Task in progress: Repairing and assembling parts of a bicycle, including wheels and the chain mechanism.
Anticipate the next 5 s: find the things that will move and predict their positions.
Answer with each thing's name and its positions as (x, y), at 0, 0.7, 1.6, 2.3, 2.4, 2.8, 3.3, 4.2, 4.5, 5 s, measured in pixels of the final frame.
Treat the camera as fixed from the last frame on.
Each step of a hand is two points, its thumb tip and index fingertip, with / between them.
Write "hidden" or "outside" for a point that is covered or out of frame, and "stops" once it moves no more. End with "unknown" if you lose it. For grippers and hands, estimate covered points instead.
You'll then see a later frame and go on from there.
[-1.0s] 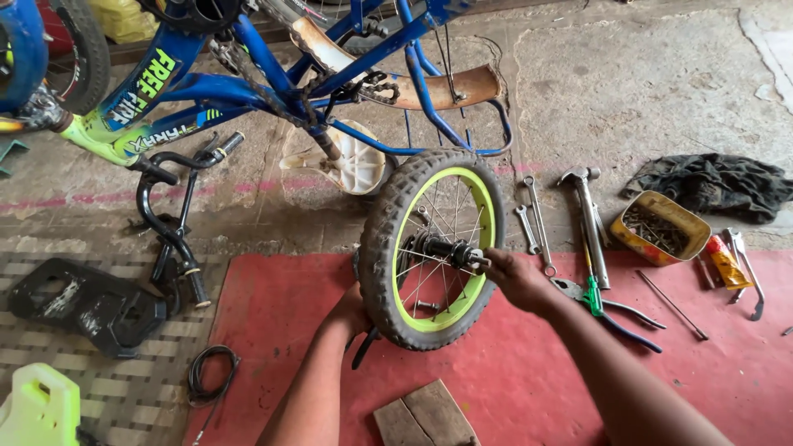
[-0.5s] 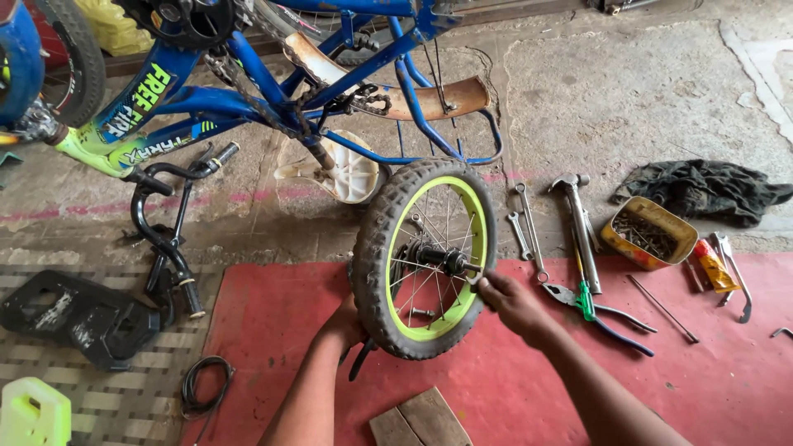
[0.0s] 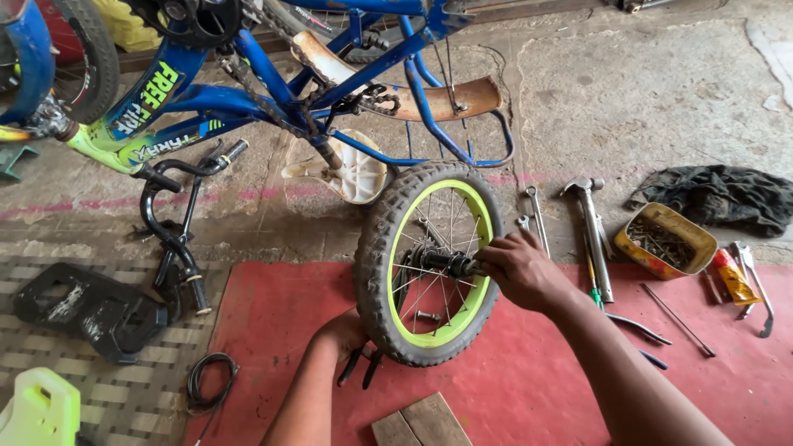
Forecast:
small bicycle wheel with neon green rim: (429, 263) (425, 265) (434, 263) (437, 262) (433, 261) (436, 262) (440, 263) (443, 266) stops
silver open-end wrench: (478, 265) hidden (486, 271) (486, 273) (486, 273) (486, 274) (497, 274) (503, 270) (506, 263) (506, 261)
black-handled pliers: (363, 363) (361, 367) (365, 359) (365, 356) (363, 356) (367, 357) (371, 362) (377, 364) stops
left hand: (393, 324)/(394, 323) (388, 316)/(392, 318) (392, 309)/(393, 308) (393, 306)/(395, 305) (393, 307)/(395, 303) (395, 301)/(397, 293) (402, 315)/(402, 314) (409, 323)/(409, 316) (411, 324)/(411, 316) (416, 325)/(414, 315)
right hand: (482, 265)/(477, 257) (472, 264)/(470, 262) (493, 272)/(489, 274) (482, 264)/(479, 260) (483, 264)/(480, 262) (484, 282)/(476, 274) (492, 281)/(501, 275) (495, 271)/(504, 281) (497, 268)/(507, 286) (501, 266)/(510, 272)

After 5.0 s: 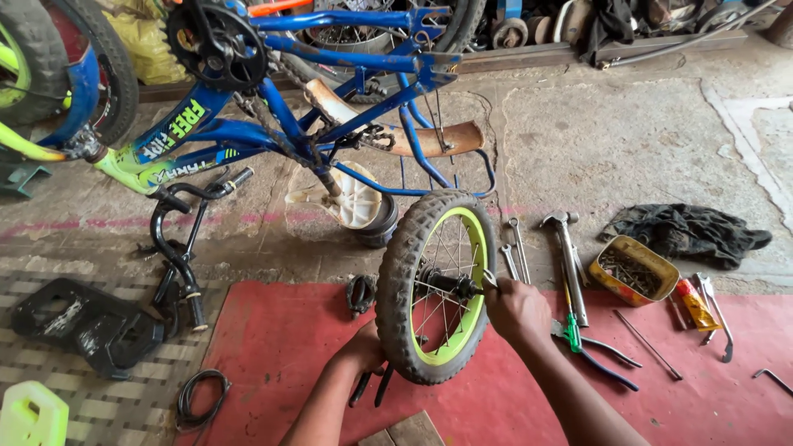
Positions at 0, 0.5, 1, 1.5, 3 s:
small bicycle wheel with neon green rim: (436, 285) (433, 287) (432, 284) (430, 285) (472, 333)
silver open-end wrench: (491, 281) (493, 339) (461, 335) (469, 341) hidden
black-handled pliers: (373, 380) (370, 383) (370, 382) (367, 381) (394, 362)
left hand: (407, 341)/(405, 332) (404, 332)/(405, 322) (400, 330)/(403, 327) (397, 332)/(399, 325) (406, 363)/(404, 359)
right hand: (486, 285)/(494, 291) (484, 310)/(473, 314) (469, 300)/(462, 303) (470, 300)/(466, 312) (432, 318)/(467, 261)

